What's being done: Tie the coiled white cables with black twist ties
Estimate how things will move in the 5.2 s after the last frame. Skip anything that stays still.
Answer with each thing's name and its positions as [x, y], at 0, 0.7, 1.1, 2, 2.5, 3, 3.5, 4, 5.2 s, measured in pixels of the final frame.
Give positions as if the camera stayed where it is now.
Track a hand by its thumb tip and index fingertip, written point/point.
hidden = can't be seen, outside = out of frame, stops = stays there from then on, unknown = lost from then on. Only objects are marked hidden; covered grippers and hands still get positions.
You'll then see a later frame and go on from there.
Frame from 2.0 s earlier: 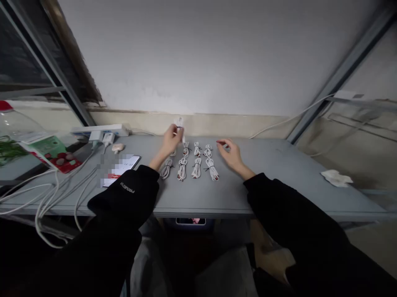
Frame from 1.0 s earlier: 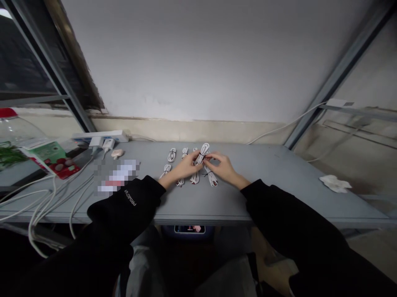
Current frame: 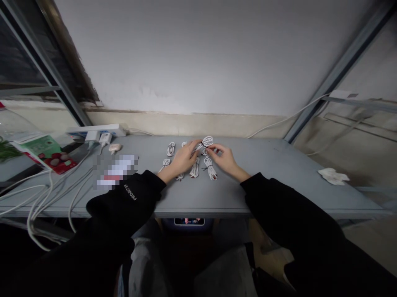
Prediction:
coiled white cable: [205, 144] [202, 146] [202, 145] [205, 146] [200, 144] [194, 143] [169, 138] hidden [156, 161]
black twist tie: hidden hidden hidden hidden hidden [219, 135] [226, 137] [227, 142] [225, 150]
left hand: [198, 150]/[203, 142] [200, 151]/[202, 145] [200, 149]/[200, 144] [202, 150]/[204, 145] [198, 148]/[198, 141] [193, 149]/[195, 148] [174, 141]/[172, 139] [166, 147]/[163, 146] [162, 153]/[159, 150]
right hand: [205, 149]/[204, 149] [207, 146]/[207, 148] [207, 147]/[207, 149] [207, 146]/[206, 151] [203, 149]/[204, 152] [223, 135]/[222, 140] [231, 136]/[230, 140] [232, 141]/[231, 143] [231, 150]/[231, 150]

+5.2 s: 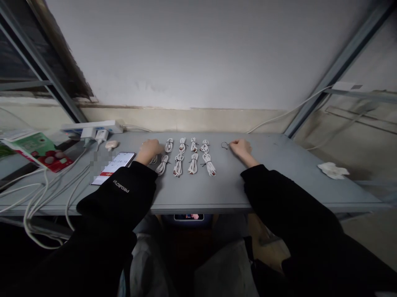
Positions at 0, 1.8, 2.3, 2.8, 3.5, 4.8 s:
coiled white cable: [169, 145] [175, 136] [200, 138] [202, 143] [204, 144] [169, 136]
black twist tie: hidden hidden hidden hidden [204, 145] [220, 146]
left hand: [160, 150]/[157, 147] [168, 137]/[171, 139] [192, 140]/[194, 140] [200, 154]/[204, 141] [200, 151]/[202, 147] [173, 142]/[170, 139]
right hand: [230, 145]/[230, 146] [224, 142]/[225, 141] [204, 144]/[207, 138] [203, 148]/[202, 145] [203, 145]/[205, 149] [223, 144]/[224, 146]

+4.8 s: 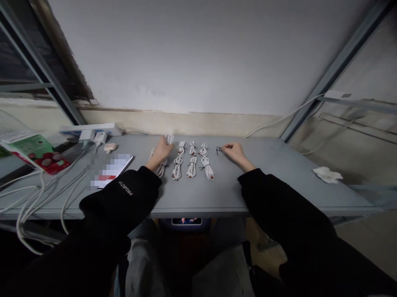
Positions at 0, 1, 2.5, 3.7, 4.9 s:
coiled white cable: [169, 139] [172, 147] hidden hidden hidden
coiled white cable: [181, 148] [181, 148] [182, 148] [181, 147] [189, 131]
left hand: [172, 145]/[169, 142] [173, 151]/[168, 144] [183, 152]/[185, 146] [180, 150]/[183, 155] [190, 146]/[190, 146]
right hand: [221, 148]/[222, 150] [223, 149]/[222, 150] [223, 148]/[222, 149] [222, 149]/[221, 150] [212, 141]/[212, 138]

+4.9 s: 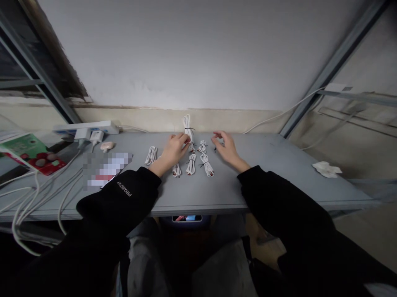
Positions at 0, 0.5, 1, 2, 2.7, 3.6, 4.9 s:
coiled white cable: [187, 128] [214, 137] [210, 142] [199, 142] [198, 142] [198, 143] [197, 138]
black twist tie: [189, 129] [212, 141] [207, 143] [198, 145] hidden [197, 144] [198, 144]
left hand: [189, 143]/[188, 144] [199, 152]/[201, 150] [202, 152]/[203, 136] [198, 149]/[200, 147] [199, 145]/[199, 147] [196, 140]/[194, 148] [195, 139]/[194, 141]
right hand: [211, 137]/[211, 134] [203, 142]/[202, 139] [200, 146]/[196, 145] stops

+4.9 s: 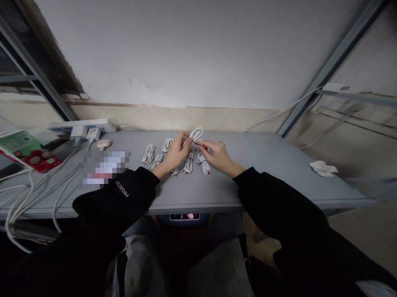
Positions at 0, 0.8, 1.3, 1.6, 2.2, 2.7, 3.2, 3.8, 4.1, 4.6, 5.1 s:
coiled white cable: [195, 136] [197, 136] [199, 137] [197, 138] [197, 139] [197, 140] [195, 138] [194, 139] [194, 140] [179, 141] [176, 142]
black twist tie: [195, 143] hidden hidden hidden hidden hidden hidden hidden [201, 141] [213, 128] [220, 137]
left hand: [193, 138]/[191, 140] [195, 139]/[193, 142] [195, 141]/[193, 143] [194, 143]/[192, 145] [194, 143]/[192, 145] [193, 143]/[192, 145] [191, 141]/[190, 144] [190, 141]/[190, 144] [190, 140]/[189, 140] [180, 138]/[180, 137] [179, 146]/[180, 140]
right hand: [197, 146]/[194, 145] [200, 141]/[199, 144] [199, 144]/[199, 148] [201, 141]/[199, 144] [201, 141]/[199, 143] [198, 143]/[199, 148] [197, 145]/[196, 142] [198, 144]/[199, 147] [200, 141]/[200, 144] [220, 131]/[218, 134] [227, 139]/[226, 140]

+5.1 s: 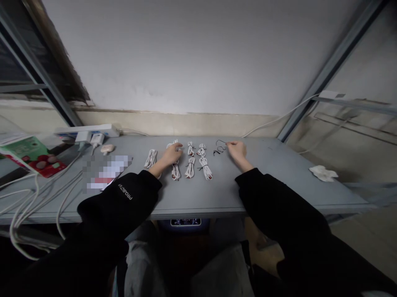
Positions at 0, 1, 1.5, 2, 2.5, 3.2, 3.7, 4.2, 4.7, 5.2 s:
coiled white cable: [190, 149] [190, 149] [190, 149] [190, 148] [191, 148] [190, 143] [187, 139] [194, 143] stops
left hand: [180, 151]/[182, 145] [175, 147]/[174, 151] [178, 149]/[176, 148] [181, 151]/[180, 150] [184, 153]/[184, 154] [183, 148]/[183, 153] [189, 140]/[189, 145] [194, 142]/[193, 152] [195, 144]/[194, 150] [195, 147]/[195, 149]
right hand: [228, 144]/[227, 144] [213, 143]/[213, 142] [189, 153]/[186, 153] [189, 154]/[185, 152] [190, 156]/[187, 154] [195, 149]/[189, 145] [193, 154]/[184, 154] [193, 148]/[194, 148] [196, 146]/[194, 149] [197, 142]/[199, 150]

